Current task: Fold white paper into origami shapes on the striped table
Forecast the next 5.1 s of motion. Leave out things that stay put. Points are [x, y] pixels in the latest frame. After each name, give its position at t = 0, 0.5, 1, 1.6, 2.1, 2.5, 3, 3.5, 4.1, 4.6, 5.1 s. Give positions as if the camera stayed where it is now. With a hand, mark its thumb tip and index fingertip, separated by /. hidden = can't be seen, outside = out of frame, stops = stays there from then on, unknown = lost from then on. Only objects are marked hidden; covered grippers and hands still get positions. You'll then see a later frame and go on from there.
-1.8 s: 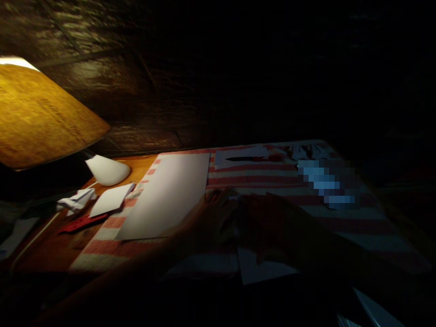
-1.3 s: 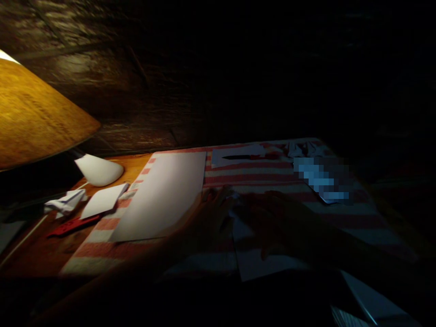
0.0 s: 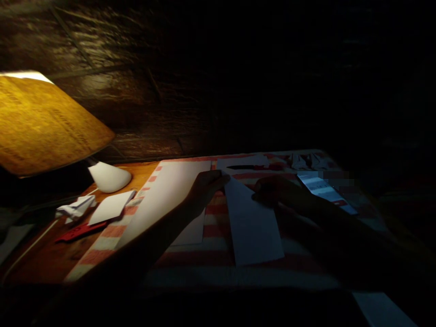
folded white paper: [253, 223] [247, 227] [249, 228] [247, 226] [247, 212] [243, 204] [241, 202] [245, 200] [242, 211] [247, 216] [247, 218]
left hand: [230, 175]/[230, 181] [244, 187]/[237, 190] [234, 181]/[226, 186] [228, 172]/[228, 179] [245, 194]/[242, 200] [237, 187]/[238, 190] [236, 186]/[236, 190] [237, 188]/[237, 190] [238, 193]/[240, 191] [232, 180]/[245, 189] [232, 178]/[244, 188]
right hand: [250, 199]/[261, 200] [243, 193]/[251, 201] [243, 194]/[252, 200] [243, 194]/[252, 200] [251, 184]/[260, 195] [252, 183]/[263, 194] [251, 187]/[258, 195] [255, 183]/[264, 191] [247, 202]/[251, 182] [245, 205]/[247, 186] [245, 205]/[246, 189]

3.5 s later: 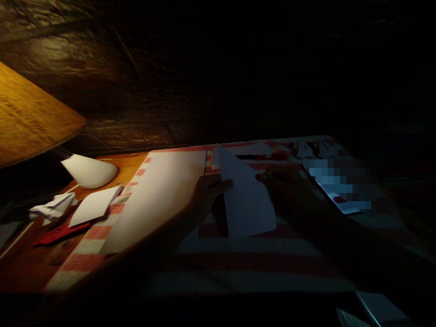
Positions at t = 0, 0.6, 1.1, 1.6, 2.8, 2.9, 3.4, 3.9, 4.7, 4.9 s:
folded white paper: [245, 197] [242, 210] [248, 214] [248, 217] [241, 231] [235, 228] [230, 214] [229, 218] [233, 215] [225, 236]
left hand: [236, 182]/[235, 185] [237, 188]/[239, 186] [229, 175]/[244, 183] [229, 172]/[244, 183] [242, 211]/[246, 203] [240, 208]/[244, 202] [233, 199]/[235, 195] [238, 203]/[243, 191] [236, 195]/[239, 181] [243, 203]/[242, 193]
right hand: [257, 177]/[268, 186] [247, 200]/[252, 176] [245, 203]/[247, 181] [245, 203]/[246, 183] [257, 186]/[255, 176] [259, 186]/[256, 175] [261, 187]/[257, 182] [258, 192]/[254, 184] [262, 182]/[261, 179] [254, 191]/[252, 189]

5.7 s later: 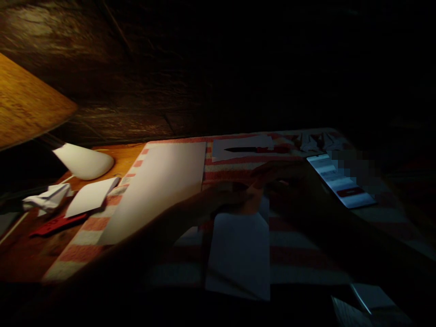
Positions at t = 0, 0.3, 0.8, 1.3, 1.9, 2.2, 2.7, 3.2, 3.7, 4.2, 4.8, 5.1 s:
folded white paper: [241, 241] [244, 230] [243, 217] [242, 224] [245, 221] [245, 219] [246, 215] [246, 214] [245, 213] [245, 213] [249, 209] [251, 206]
left hand: [251, 196]/[256, 196] [250, 193]/[250, 186] [250, 197]/[243, 182] [247, 185]/[239, 189] [246, 183]/[237, 186] [244, 181]/[235, 185] [247, 186]/[239, 190] [247, 184]/[240, 188] [246, 181]/[239, 186] [246, 181]/[240, 186] [244, 178]/[236, 187] [241, 178]/[229, 191]
right hand: [263, 183]/[255, 189] [263, 171]/[257, 162] [245, 209]/[243, 206] [240, 205]/[246, 203] [245, 209]/[248, 203] [242, 205]/[247, 203] [247, 198]/[261, 200] [247, 195]/[260, 199] [246, 192]/[257, 197] [246, 189]/[259, 198] [252, 180]/[260, 192] [255, 178]/[261, 190]

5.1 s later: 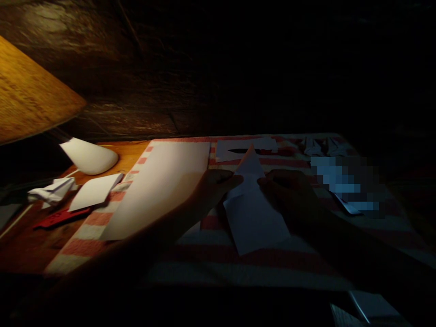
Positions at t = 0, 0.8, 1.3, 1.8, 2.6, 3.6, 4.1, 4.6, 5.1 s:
folded white paper: [254, 208] [258, 196] [258, 195] [258, 196] [262, 198] [256, 232] [255, 234] [257, 233] [251, 231]
left hand: [245, 179]/[233, 191] [241, 181]/[234, 190] [240, 182]/[232, 189] [238, 181]/[229, 191] [238, 180]/[229, 190] [240, 172]/[234, 186] [238, 172]/[227, 183] [229, 167]/[229, 177] [235, 165]/[227, 184]
right hand: [258, 180]/[264, 192] [266, 174]/[274, 187] [266, 172]/[274, 185] [267, 172]/[275, 187] [267, 172]/[280, 186] [249, 201]/[260, 213] stops

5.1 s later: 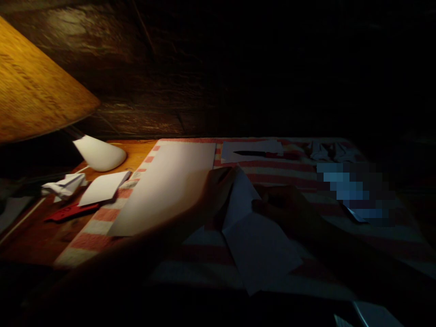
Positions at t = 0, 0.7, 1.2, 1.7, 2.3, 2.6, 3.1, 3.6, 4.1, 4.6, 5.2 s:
folded white paper: [256, 234] [256, 235] [257, 235] [255, 226] [255, 218] [256, 216] [258, 210] [261, 202] [261, 198] [259, 218] [241, 232]
left hand: [241, 167]/[233, 186] [242, 170]/[231, 187] [244, 169]/[233, 186] [247, 173]/[235, 187] [249, 175]/[236, 188] [249, 178]/[236, 191] [246, 179]/[235, 191] [245, 181]/[235, 192] [244, 178]/[233, 189] [247, 190]/[237, 195] [243, 197]/[232, 202]
right hand: [253, 205]/[263, 216] [252, 204]/[265, 216] [253, 202]/[267, 215] [255, 197]/[268, 210] [258, 193]/[272, 206] [260, 191]/[275, 204] [264, 185]/[272, 198] [269, 179]/[279, 194] [272, 177]/[280, 192] [281, 171]/[289, 182] [276, 176]/[278, 184]

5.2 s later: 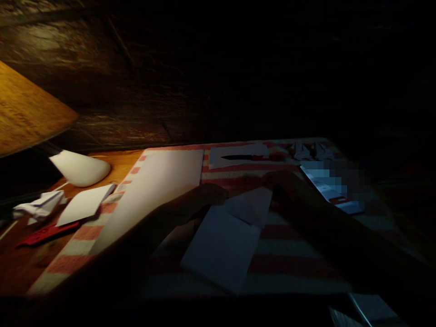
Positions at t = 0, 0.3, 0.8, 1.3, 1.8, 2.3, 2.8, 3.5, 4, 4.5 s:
folded white paper: [228, 238] [224, 241] [225, 246] [236, 256] [226, 245] [223, 242] [205, 219] [205, 218] [208, 216] [215, 222]
left hand: [229, 202]/[219, 208] [228, 206]/[214, 206] [234, 213]/[227, 216] [245, 220]/[237, 223] [233, 211]/[219, 216] [229, 205]/[218, 210] [210, 188]/[203, 191] [214, 188]/[209, 190] [214, 188]/[209, 190] [219, 191]/[213, 192]
right hand: [259, 179]/[263, 186] [254, 196]/[256, 193] [257, 219]/[256, 224] [246, 220]/[247, 223] [251, 210]/[262, 220] [255, 208]/[265, 214] [264, 195]/[274, 202] [259, 189]/[266, 193] [259, 187]/[264, 193] [268, 168]/[272, 176]

